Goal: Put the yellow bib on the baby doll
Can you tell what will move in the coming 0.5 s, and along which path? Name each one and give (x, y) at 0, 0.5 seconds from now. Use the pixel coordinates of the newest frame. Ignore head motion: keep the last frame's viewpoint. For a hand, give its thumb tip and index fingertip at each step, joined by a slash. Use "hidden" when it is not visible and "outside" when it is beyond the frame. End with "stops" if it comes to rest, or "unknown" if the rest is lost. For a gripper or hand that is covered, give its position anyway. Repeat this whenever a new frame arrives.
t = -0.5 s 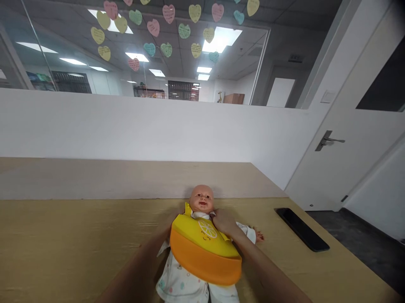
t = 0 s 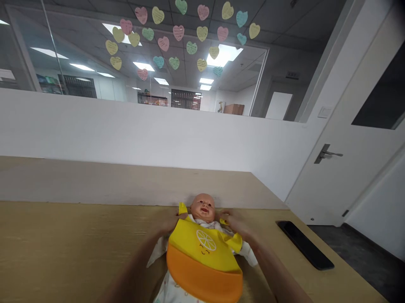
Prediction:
yellow bib with orange pocket: (205, 257) (198, 251)
right hand: (218, 215)/(218, 219) (233, 191)/(229, 197)

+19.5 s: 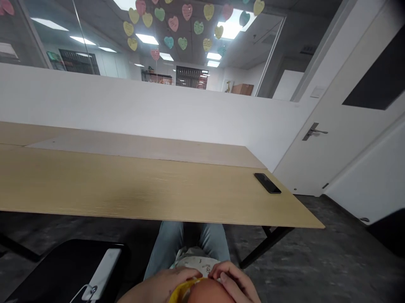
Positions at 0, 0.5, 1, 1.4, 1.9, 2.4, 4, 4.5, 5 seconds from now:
baby doll in white pajamas: (199, 279) (201, 281) (205, 280) (210, 292) outside outside outside (203, 299) (200, 291)
yellow bib with orange pocket: (182, 291) (185, 294) (178, 282) (178, 286) (184, 288) (183, 295) (186, 285) outside (232, 297)
left hand: outside/(206, 277) outside/(212, 295) outside/(203, 258) outside/(198, 265) (184, 290)/(198, 259) (196, 274)/(197, 257) outside/(200, 279) outside/(203, 265) (188, 275)/(193, 275)

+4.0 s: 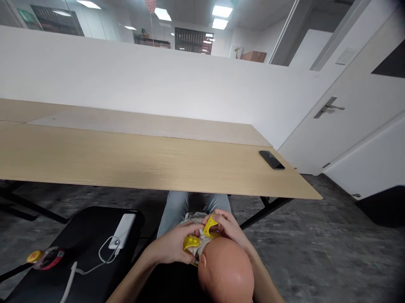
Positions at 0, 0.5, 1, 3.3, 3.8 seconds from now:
baby doll in white pajamas: (215, 257) (209, 251) (207, 245) (205, 165) (204, 165)
yellow bib with orange pocket: (195, 241) (189, 267) (234, 249) (205, 172) (205, 173)
left hand: (196, 268)/(207, 237) (198, 269)/(208, 228) (196, 234)/(200, 234) unknown
right hand: (211, 215)/(212, 223) (216, 203)/(219, 214) (228, 217)/(224, 217) (210, 153)/(211, 156) (212, 153)/(212, 157)

